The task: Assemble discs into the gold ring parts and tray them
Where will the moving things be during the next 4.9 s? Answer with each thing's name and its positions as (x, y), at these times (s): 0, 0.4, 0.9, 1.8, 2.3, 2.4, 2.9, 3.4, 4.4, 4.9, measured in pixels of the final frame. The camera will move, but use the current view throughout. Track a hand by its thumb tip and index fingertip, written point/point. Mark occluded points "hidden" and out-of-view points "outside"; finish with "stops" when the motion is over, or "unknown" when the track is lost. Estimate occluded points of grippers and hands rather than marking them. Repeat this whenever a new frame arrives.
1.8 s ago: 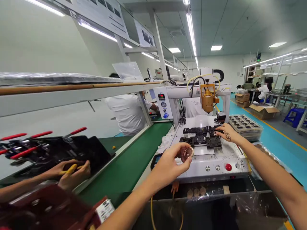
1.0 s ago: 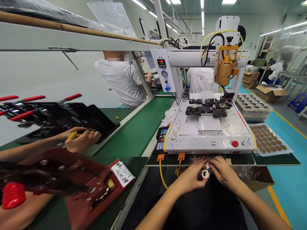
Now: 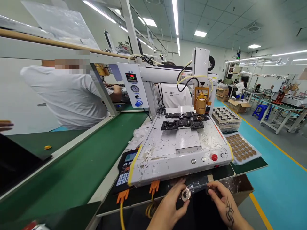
gold ring part: (186, 194) (177, 208) (177, 221) (180, 227) (183, 224) (180, 226) outside outside outside outside
brown round disc: (211, 190) (194, 196) (192, 212) (179, 229) (182, 226) (178, 227) outside outside outside outside
clear film strip of discs: (198, 187) (187, 187) (187, 187) (187, 187) (187, 187) (187, 187) (187, 187) hidden hidden hidden
left hand: (186, 202)/(188, 190) (181, 213)/(180, 197) (173, 222)/(180, 206) outside/(183, 209) outside/(185, 215) outside/(181, 212) outside outside unknown
right hand: (209, 190)/(206, 188) (194, 193)/(195, 194) (194, 204)/(199, 213) (183, 219)/(190, 226) (186, 223)/(187, 221) (184, 228)/(180, 228) outside/(165, 225) outside outside outside

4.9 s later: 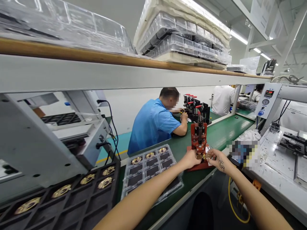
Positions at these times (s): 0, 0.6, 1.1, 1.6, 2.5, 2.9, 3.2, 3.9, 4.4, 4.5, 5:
gold ring part: (208, 152) (200, 160) (200, 160) (200, 160) (200, 160) (200, 160) (200, 160) hidden hidden hidden hidden
gold ring part: (200, 156) (166, 159) (175, 164) (191, 177) (177, 189) (64, 205) (69, 203) (85, 198) hidden hidden hidden
gold ring part: (162, 150) (162, 150) (162, 150) (162, 150) (162, 150) (162, 150) (162, 150) (196, 154) outside outside hidden
brown round disc: (208, 152) (199, 158) hidden hidden hidden hidden hidden hidden hidden hidden hidden
red-handled toggle press lever: (199, 114) (199, 114) (203, 130) (203, 135) stops
left hand: (202, 162)/(202, 159) (170, 164)/(171, 157) (176, 170)/(179, 162) (189, 184)/(195, 173) (176, 183)/(174, 182) (86, 196)/(82, 196) (115, 175)/(114, 172) (194, 153)/(194, 154) (304, 206)/outside outside outside
right hand: (207, 159)/(207, 156) (203, 148)/(206, 151) (206, 125)/(197, 127) (203, 170)/(197, 169) (202, 195)/(198, 189) (217, 203)/(214, 194) (222, 208)/(219, 202) (261, 206)/(248, 209) (298, 211)/(294, 196) outside outside

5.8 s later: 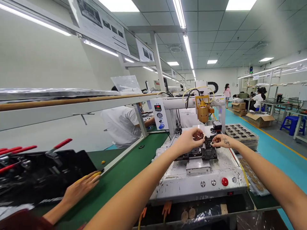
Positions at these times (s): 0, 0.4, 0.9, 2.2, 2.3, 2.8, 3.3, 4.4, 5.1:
gold ring part: (198, 135) (180, 156) (188, 215) (189, 227) (191, 223) outside outside outside outside
gold ring part: (213, 141) (211, 143) (200, 143) (200, 143) (200, 143) hidden hidden hidden hidden
brown round disc: hidden hidden hidden hidden hidden (199, 226) outside outside outside
left hand: (204, 140)/(204, 137) (185, 160)/(186, 154) (188, 227)/(191, 212) outside/(193, 225) outside/(195, 222) outside/(185, 226) outside outside outside
right hand: (211, 143)/(212, 142) (210, 142)/(210, 141) (238, 180)/(244, 179) outside (214, 224)/(214, 225) (198, 221)/(201, 225) outside outside outside

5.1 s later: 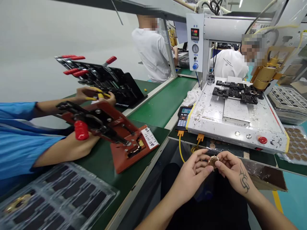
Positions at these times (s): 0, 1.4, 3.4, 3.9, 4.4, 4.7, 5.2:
gold ring part: (213, 162) (155, 144) (128, 158) (128, 158) (128, 158) hidden hidden
gold ring part: (17, 204) (17, 204) (17, 204) (5, 212) (73, 171) (176, 161) (261, 132)
brown round disc: (213, 162) (154, 145) hidden hidden hidden hidden hidden
right hand: (215, 161)/(216, 163) (154, 150)/(153, 144) unknown

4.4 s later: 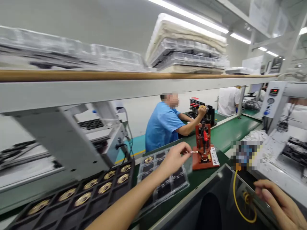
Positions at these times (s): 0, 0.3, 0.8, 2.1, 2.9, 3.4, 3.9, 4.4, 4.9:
gold ring part: hidden outside outside outside (286, 186) (271, 206) (270, 211) (276, 208) (280, 213)
gold ring part: (193, 151) (255, 177) outside outside outside outside outside outside hidden
clear film strip of discs: hidden hidden outside outside outside (299, 215) (294, 212) (298, 215) (304, 213)
left hand: (190, 152)/(190, 154) (251, 179)/(258, 182) outside outside (284, 192)/(284, 183) (271, 219)/(275, 210) (269, 221)/(273, 216) (276, 217)/(278, 213) (289, 229)/(279, 210)
right hand: (256, 189)/(250, 184) (251, 187)/(249, 169) outside outside outside (288, 214)/(276, 200) (280, 219)/(270, 210) outside outside/(304, 226)

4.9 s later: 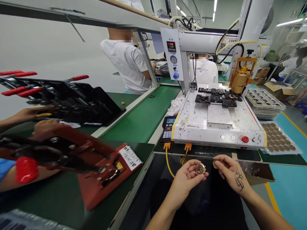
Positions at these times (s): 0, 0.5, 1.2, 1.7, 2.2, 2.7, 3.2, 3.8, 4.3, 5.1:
gold ring part: (200, 169) (200, 174) (202, 177) (204, 179) (204, 180) (204, 177) (197, 173) (190, 181) (170, 166) (128, 168)
brown round disc: (215, 164) (214, 171) (212, 177) (204, 181) (204, 181) (204, 178) (197, 173) (190, 181) (170, 166) (128, 168)
left hand: (206, 176)/(200, 164) (198, 173)/(202, 166) (198, 177)/(203, 167) (200, 181)/(205, 169) (202, 181)/(206, 168) (202, 184)/(203, 167) (198, 178)/(199, 175) (190, 180)/(193, 181) (42, 182)/(61, 193) (94, 190)/(94, 192)
right hand: (216, 161)/(214, 160) (215, 168)/(217, 172) (213, 169)/(217, 180) (206, 175)/(210, 182) (206, 175)/(211, 182) (206, 178)/(204, 175) (198, 174)/(197, 173) (194, 190)/(183, 177) (174, 175)/(166, 165) (130, 175)/(125, 168)

